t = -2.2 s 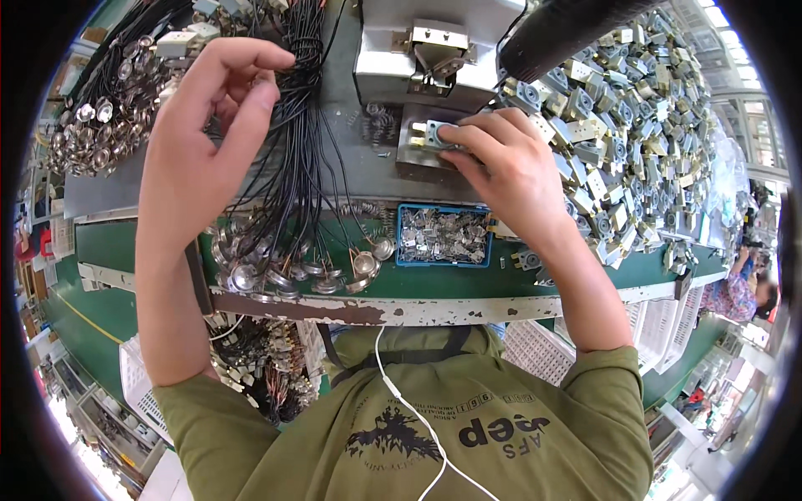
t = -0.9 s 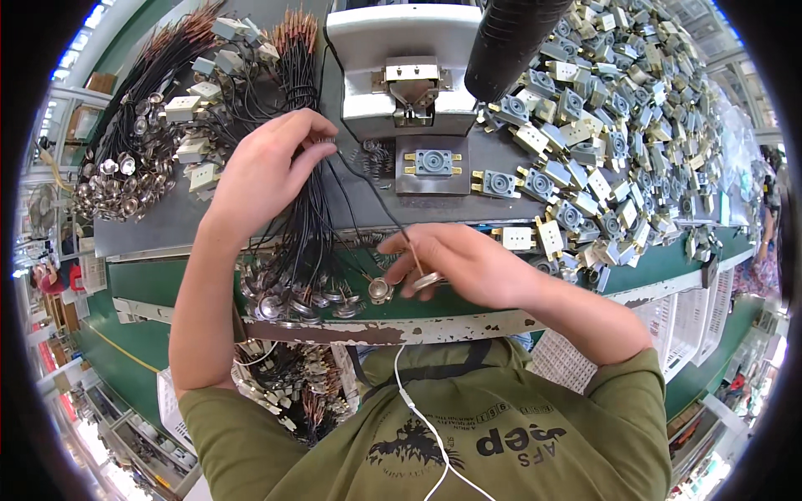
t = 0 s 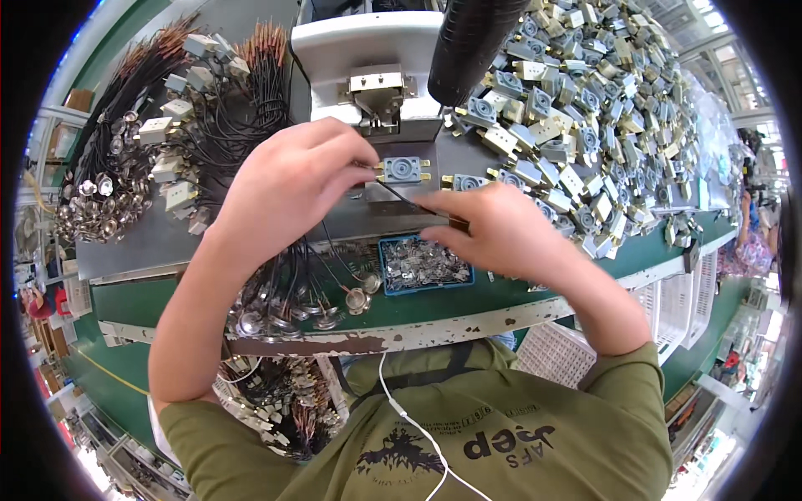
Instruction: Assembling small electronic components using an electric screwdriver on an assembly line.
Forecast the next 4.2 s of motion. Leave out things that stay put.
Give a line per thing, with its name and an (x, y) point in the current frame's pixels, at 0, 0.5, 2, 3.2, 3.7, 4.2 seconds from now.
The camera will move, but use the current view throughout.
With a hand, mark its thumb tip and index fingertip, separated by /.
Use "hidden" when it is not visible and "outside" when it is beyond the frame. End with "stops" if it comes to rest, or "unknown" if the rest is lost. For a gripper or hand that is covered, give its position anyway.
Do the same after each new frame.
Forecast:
metal disc with black wire: (459, 224) (443, 249) (448, 177) (428, 197) (406, 211) (403, 214)
left hand: (362, 174)/(358, 159) (392, 180)/(389, 170) (371, 204)/(367, 194) (352, 220)/(369, 209) (370, 226)/(351, 209) (384, 232)/(359, 215)
right hand: (433, 233)/(421, 210) (429, 266)/(414, 222) (455, 181)/(443, 152) (432, 217)/(420, 206) (410, 228)/(385, 201) (426, 232)/(398, 198)

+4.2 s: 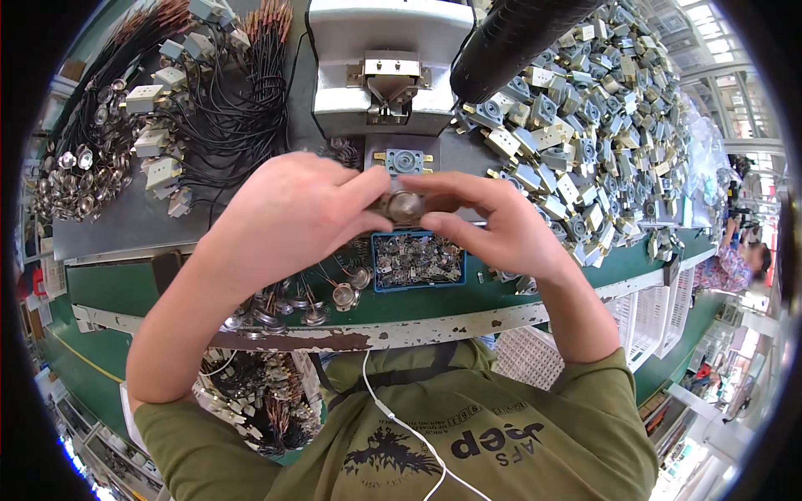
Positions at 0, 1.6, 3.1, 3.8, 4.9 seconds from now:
metal disc with black wire: (403, 207) (406, 161) stops
black electric screwdriver: (520, 35) (586, 16) outside (564, 50) (574, 104)
left hand: (383, 224)/(358, 203) (390, 177)/(401, 148) (388, 179)/(399, 148) (392, 175)/(398, 148) (392, 230)/(404, 215)
right hand: (425, 227)/(399, 189) outside outside (444, 32)/(459, 19) outside

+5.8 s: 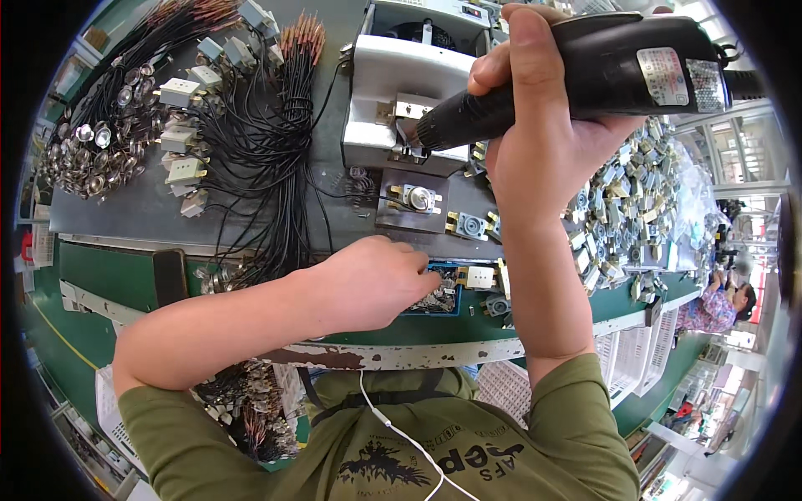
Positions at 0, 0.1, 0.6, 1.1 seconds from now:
black electric screwdriver: (576, 78) (577, 73) (577, 54) (575, 88)
left hand: (403, 296)/(409, 285) (404, 297)/(409, 286) (401, 296)/(408, 286) (392, 204)/(391, 198)
right hand: (500, 22)/(520, 19) (495, 20)/(515, 16) (482, 46)/(554, 31) (451, 48)/(510, 19)

